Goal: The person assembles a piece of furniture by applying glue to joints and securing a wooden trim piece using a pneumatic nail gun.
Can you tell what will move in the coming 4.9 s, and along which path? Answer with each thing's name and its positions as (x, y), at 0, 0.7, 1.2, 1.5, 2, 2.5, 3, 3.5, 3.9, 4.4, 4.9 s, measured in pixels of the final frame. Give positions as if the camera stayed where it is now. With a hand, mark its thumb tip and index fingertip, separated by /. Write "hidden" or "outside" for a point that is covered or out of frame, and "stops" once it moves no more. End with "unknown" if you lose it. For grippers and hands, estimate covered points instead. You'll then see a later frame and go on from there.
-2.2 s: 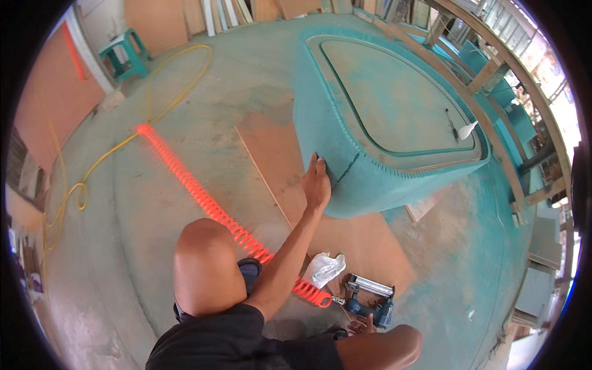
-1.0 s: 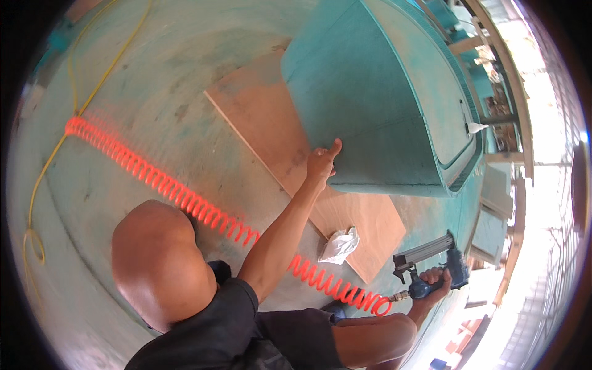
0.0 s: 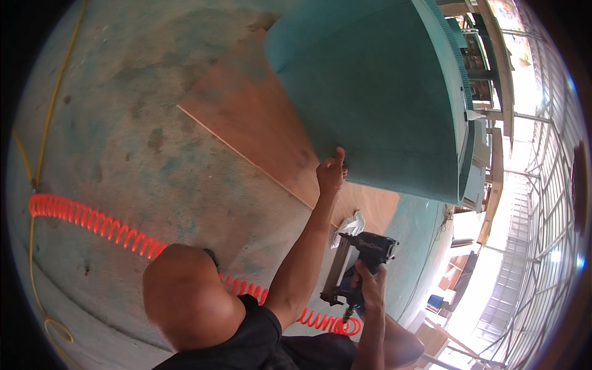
blue pneumatic nail gun: (361, 264) (335, 237) (334, 238) (336, 238) (344, 191) (343, 189) (343, 187) (344, 186) (340, 184) stops
left hand: (341, 146)/(342, 166) (361, 146)/(353, 165) (362, 147)/(353, 165) (361, 146)/(351, 162) (359, 144)/(345, 163) stops
right hand: (357, 260)/(357, 266) (330, 233)/(331, 238) (327, 235)/(325, 230) (324, 238)/(326, 233) (334, 217)/(358, 191) unknown

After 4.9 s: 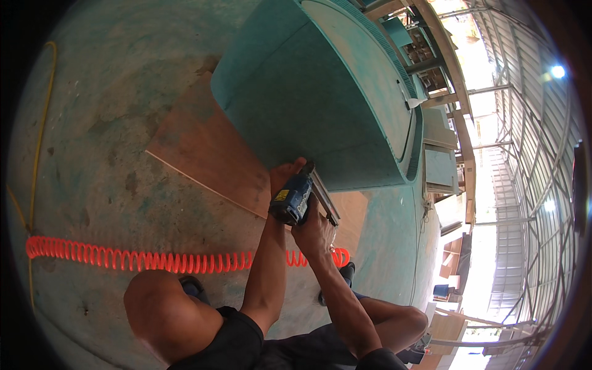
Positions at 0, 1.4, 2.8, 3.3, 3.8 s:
left hand: (304, 158)/(299, 178) (293, 162)/(298, 170) (302, 159)/(299, 179) stops
right hand: (297, 219)/(313, 192) (280, 215)/(303, 187) (290, 223)/(306, 196) stops

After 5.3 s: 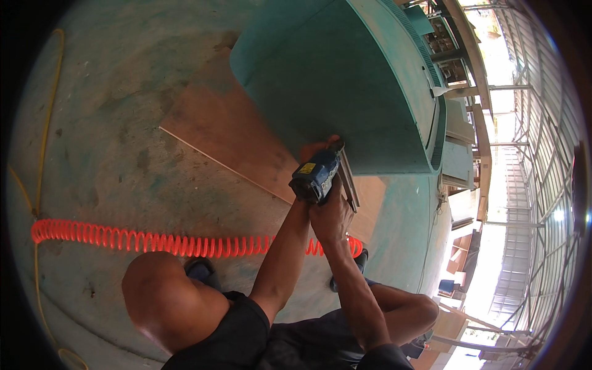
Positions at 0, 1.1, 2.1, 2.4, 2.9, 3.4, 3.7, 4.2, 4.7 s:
blue pneumatic nail gun: (320, 174) (373, 213) (412, 241) (408, 243) (368, 238) (365, 237) (323, 243) (310, 247) (305, 231)
left hand: (328, 150)/(330, 164) (368, 145)/(335, 129) (410, 142)/(378, 109) (358, 81)/(321, 62) (303, 62)/(275, 53) (305, 64)/(277, 52) (343, 85)/(310, 60) (302, 139)/(279, 130) (255, 84)/(245, 73)
right hand: (310, 198)/(335, 174) (354, 227)/(360, 220) (399, 243)/(407, 231) (403, 244)/(407, 231) (354, 245)/(358, 233) (346, 241)/(348, 241) (309, 240)/(311, 239) (298, 240)/(297, 244) (287, 231)/(284, 229)

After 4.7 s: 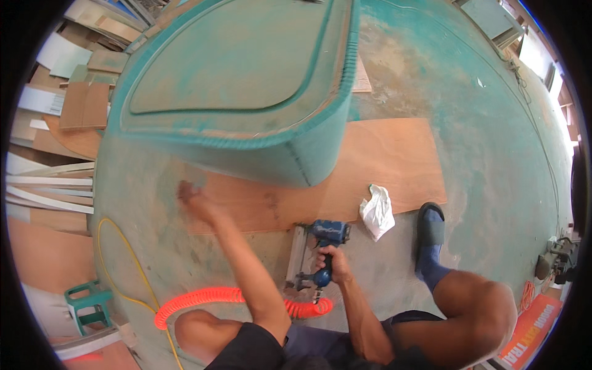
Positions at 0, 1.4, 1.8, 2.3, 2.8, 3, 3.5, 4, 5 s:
blue pneumatic nail gun: (316, 250) (310, 247) (310, 250) (304, 250) (318, 243) (318, 246) stops
left hand: (183, 188)/(182, 181) (330, 146)/(329, 114) (331, 124)/(337, 92) (334, 80)/(339, 55) (320, 160)/(326, 128) (324, 213)/(314, 187) (295, 280)/(268, 272) (313, 310)/(291, 300) (484, 347)/(464, 346)
right hand: (321, 249)/(318, 248) (302, 258)/(299, 259) (301, 260)/(301, 261) (296, 258)/(296, 259) (310, 252)/(308, 257) (309, 254)/(307, 258) (309, 295)/(311, 297) (330, 323)/(337, 319) (510, 194)/(501, 195)

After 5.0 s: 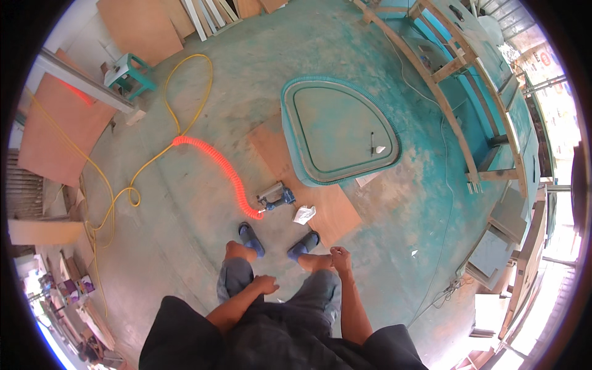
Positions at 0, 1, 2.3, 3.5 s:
left hand: (277, 285)/(273, 280) (284, 252)/(277, 252) (380, 230)/(373, 232) (415, 136)/(410, 142)
right hand: (331, 250)/(330, 249) (375, 288)/(371, 288) (456, 260)/(453, 261) (479, 139)/(476, 142)

